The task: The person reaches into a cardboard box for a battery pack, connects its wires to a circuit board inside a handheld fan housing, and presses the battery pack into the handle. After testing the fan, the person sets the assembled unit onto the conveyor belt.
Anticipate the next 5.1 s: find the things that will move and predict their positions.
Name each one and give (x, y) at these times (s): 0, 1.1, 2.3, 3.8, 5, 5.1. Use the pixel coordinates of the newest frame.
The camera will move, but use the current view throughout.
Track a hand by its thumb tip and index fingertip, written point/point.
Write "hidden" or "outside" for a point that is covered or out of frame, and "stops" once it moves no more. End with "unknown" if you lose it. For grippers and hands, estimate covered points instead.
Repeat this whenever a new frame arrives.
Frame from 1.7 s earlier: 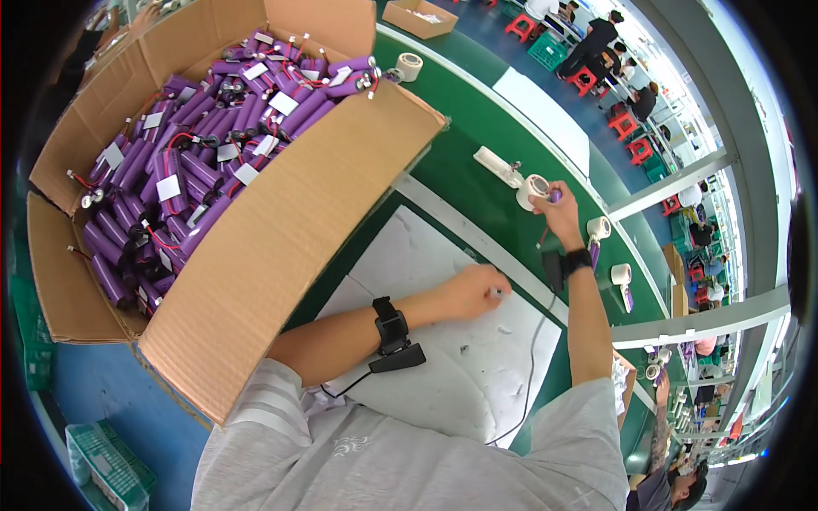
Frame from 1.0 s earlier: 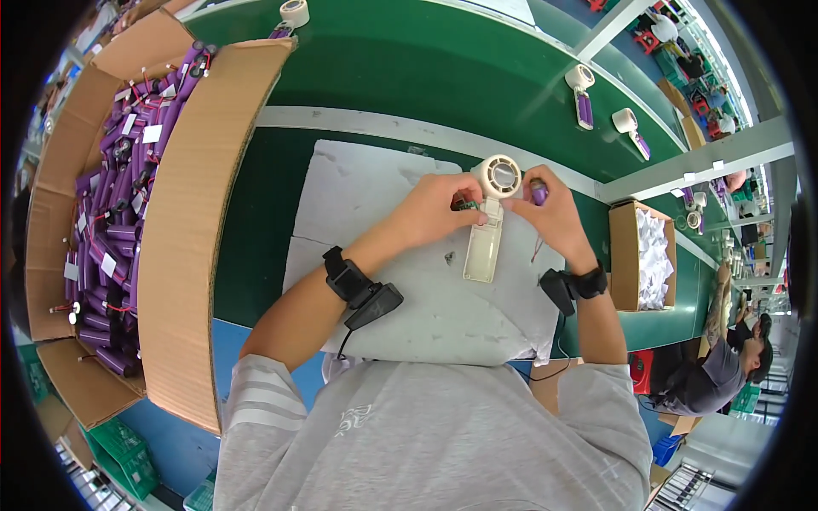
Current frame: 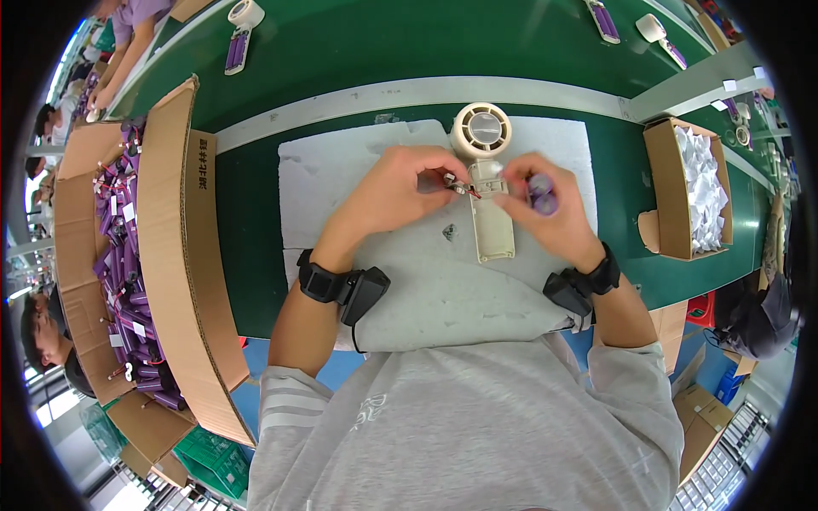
purple battery pack: (542, 193) (537, 187) (513, 207) (518, 197) stops
small green circuit board: (455, 184) (449, 186) (455, 200) (475, 174) (488, 179) (489, 178)
left hand: (441, 197)/(462, 182) (451, 207)/(465, 196) (464, 185)/(464, 190) (460, 193)/(482, 163) (462, 190)/(477, 172) (464, 189)/(478, 171)
right hand: (504, 199)/(514, 170) (503, 185)/(509, 161) (482, 197)/(479, 188) (484, 190)/(487, 167) (482, 191)/(484, 160) (482, 190)/(484, 159)

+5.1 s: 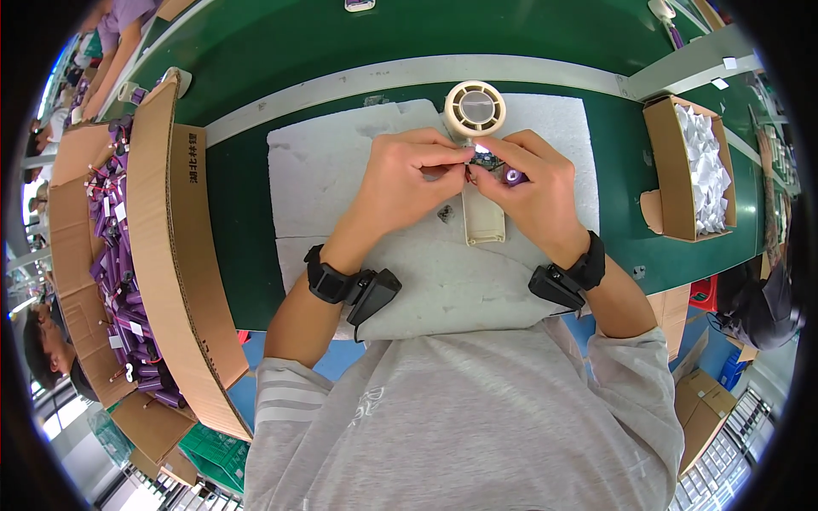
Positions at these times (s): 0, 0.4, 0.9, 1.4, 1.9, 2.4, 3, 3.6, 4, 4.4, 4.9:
white handheld fan housing: (481, 165) (481, 165) (481, 165) (481, 165) (478, 161) (457, 140) stops
purple battery pack: (513, 176) (514, 182) (516, 186) (520, 183) (521, 180) (512, 165) (508, 165) (498, 168) (500, 168) (503, 167) (516, 165)
small green circuit board: (484, 158) (479, 162) (479, 167) (479, 166) (482, 170) (456, 146) (458, 145) (452, 148) (457, 149) (463, 148) (466, 145)
white adhesive backing paper: hidden hidden hidden hidden hidden (512, 160) (516, 151) (558, 161) (535, 163) (503, 177) (647, 34)
left hand: (459, 170)/(473, 152) (452, 173)/(466, 155) (454, 178)/(475, 150) (455, 174)/(476, 148) (455, 173)/(484, 163) (445, 160)/(466, 139) (446, 160)/(461, 140) (440, 161)/(454, 142) (445, 161)/(459, 140) (451, 160)/(465, 138) (454, 156)/(468, 135)
right hand: (477, 171)/(478, 139) (482, 172)/(480, 150) (487, 174)/(486, 158) (489, 171)/(490, 155) (493, 182)/(495, 156) (526, 176)/(514, 146) (521, 176)/(525, 170) (516, 178)/(522, 175) (521, 180)/(527, 178) (522, 177)/(522, 171) (563, 105)/(564, 97)

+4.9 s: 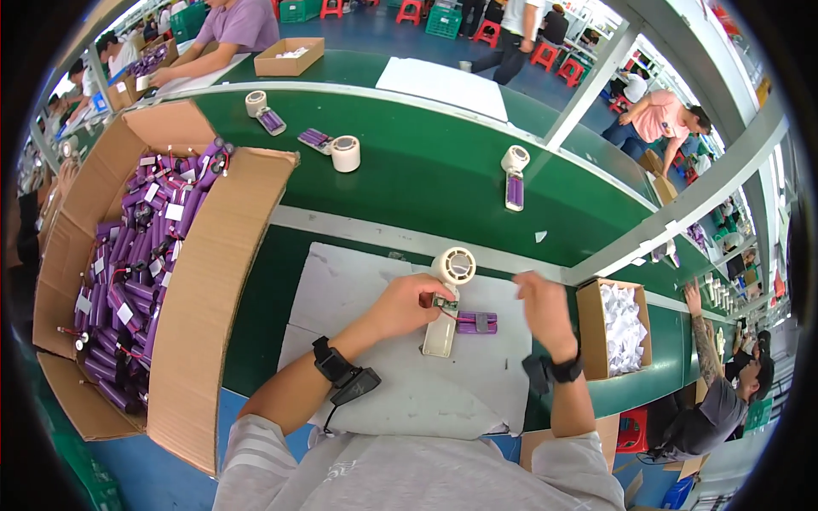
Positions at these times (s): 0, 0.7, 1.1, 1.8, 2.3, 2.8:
purple battery pack: (477, 323) (473, 343) (462, 343) (439, 337) (437, 334) (438, 330)
left hand: (434, 310)/(448, 297) (437, 317)/(451, 299) (436, 314)/(447, 300) (430, 311)/(449, 299) (431, 311)/(445, 298) (428, 331)/(444, 299)
right hand: (518, 285)/(519, 280) (482, 372)/(456, 312) (465, 374)/(453, 316) (439, 360)/(444, 325) (438, 358)/(443, 337) (436, 352)/(446, 314)

